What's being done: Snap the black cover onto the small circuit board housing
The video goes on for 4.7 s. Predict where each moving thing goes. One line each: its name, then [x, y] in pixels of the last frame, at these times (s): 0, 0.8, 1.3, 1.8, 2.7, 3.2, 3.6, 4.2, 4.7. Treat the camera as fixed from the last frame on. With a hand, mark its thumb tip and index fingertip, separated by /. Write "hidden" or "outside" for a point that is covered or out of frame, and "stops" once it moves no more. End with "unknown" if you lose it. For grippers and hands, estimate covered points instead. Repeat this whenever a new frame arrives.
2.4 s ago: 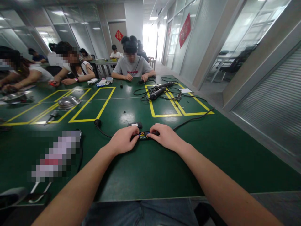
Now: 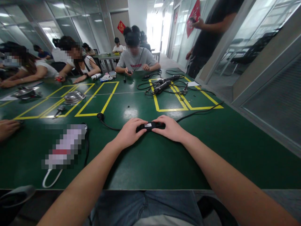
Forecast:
black cover with white label: [148, 126] [139, 119] [141, 120] [141, 120] [141, 120] [141, 119] [141, 120] [147, 124] [148, 126]
left hand: [145, 130]/[149, 125] [136, 122]/[137, 119] [141, 129]/[140, 129] [138, 125]/[139, 125] [138, 128]/[140, 129] [137, 121]/[139, 116] [138, 122]/[141, 118] [144, 128]/[147, 125] [144, 128]/[148, 125]
right hand: [152, 130]/[150, 124] [154, 127]/[154, 124] [155, 127]/[155, 127] [158, 122]/[156, 123] [158, 126]/[157, 128] [157, 126]/[156, 128] [156, 127]/[154, 126] [150, 131]/[149, 122] [150, 130]/[150, 124]

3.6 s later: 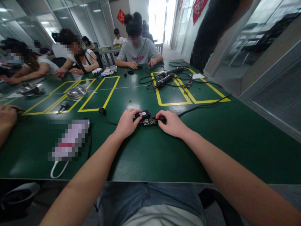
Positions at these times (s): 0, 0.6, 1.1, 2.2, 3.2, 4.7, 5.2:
black cover with white label: [143, 115] [149, 119] [150, 120] [146, 114] [141, 114] [149, 115] [150, 119]
left hand: [140, 117]/[142, 113] [145, 122]/[149, 120] [146, 123]/[150, 120] [143, 119]/[141, 111] [142, 123]/[142, 124] [148, 117]/[151, 113] [150, 121]/[153, 118]
right hand: [158, 122]/[156, 120] [152, 125]/[151, 117] [152, 124]/[152, 119] [152, 123]/[152, 115] [157, 121]/[156, 122] [160, 125]/[155, 115] [153, 125]/[152, 117]

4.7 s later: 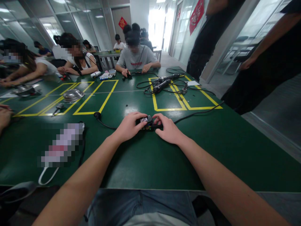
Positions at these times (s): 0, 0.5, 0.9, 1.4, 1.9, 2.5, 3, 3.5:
left hand: [144, 122]/[147, 117] [146, 125]/[148, 122] [145, 129]/[148, 124] [145, 129]/[148, 124] [139, 121]/[139, 119] [139, 128]/[137, 129] [136, 125]/[137, 126] [137, 128]/[138, 129]
right hand: [155, 130]/[151, 120] [148, 130]/[148, 122] [148, 130]/[147, 122] [149, 129]/[147, 123] [151, 127]/[150, 123] [152, 127]/[152, 127] [154, 124]/[152, 124] [154, 125]/[153, 127]

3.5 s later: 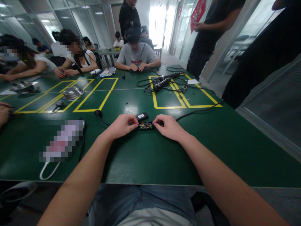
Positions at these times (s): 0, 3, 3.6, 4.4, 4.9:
black cover with white label: [142, 117] [144, 124] [138, 118] stops
left hand: [137, 125]/[138, 127] [147, 128]/[148, 123] [137, 120]/[135, 119] [139, 126]/[138, 127] [136, 124]/[137, 124]
right hand: [154, 124]/[152, 126] [144, 116]/[141, 115] [151, 122]/[152, 123] [155, 126]/[153, 126] [157, 123]/[155, 123]

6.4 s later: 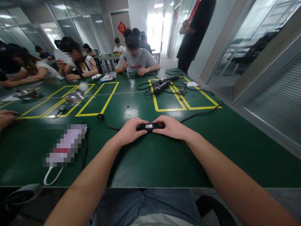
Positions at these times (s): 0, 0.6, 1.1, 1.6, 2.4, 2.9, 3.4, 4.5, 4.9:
black cover with white label: [149, 126] [149, 124] [143, 119] [143, 119] [143, 119] [142, 119] [147, 124] [148, 122] [149, 124]
left hand: [146, 132]/[149, 124] [146, 128]/[148, 121] [141, 125]/[141, 126] [143, 127]/[142, 129] [140, 128]/[141, 129] [140, 123]/[141, 116] [144, 128]/[147, 120] [145, 126]/[147, 117] [145, 129]/[148, 122]
right hand: [153, 131]/[151, 126] [153, 132]/[151, 123] [154, 128]/[156, 127] [154, 127]/[155, 127] [157, 125]/[156, 127] [157, 126]/[156, 128] [155, 129]/[151, 114] [154, 132]/[151, 120] [154, 132]/[150, 122]

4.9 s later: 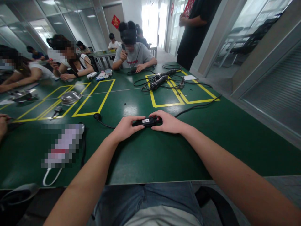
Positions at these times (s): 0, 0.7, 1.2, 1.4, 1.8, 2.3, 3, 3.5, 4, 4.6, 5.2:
black cover with white label: [146, 121] [147, 121] [148, 122] [147, 122] [147, 121] [140, 117] stops
left hand: [143, 126]/[146, 118] [144, 126]/[146, 118] [144, 127]/[148, 119] [144, 127]/[147, 119] [145, 126]/[147, 121] [137, 119]/[136, 120] [141, 127]/[137, 129] [140, 128]/[139, 129] stops
right hand: [152, 129]/[148, 118] [151, 128]/[147, 118] [158, 123]/[154, 122] [154, 124]/[150, 118] [151, 125]/[149, 120] [153, 123]/[154, 123] [152, 127]/[155, 127] [153, 128]/[156, 127] [153, 124]/[156, 126] stops

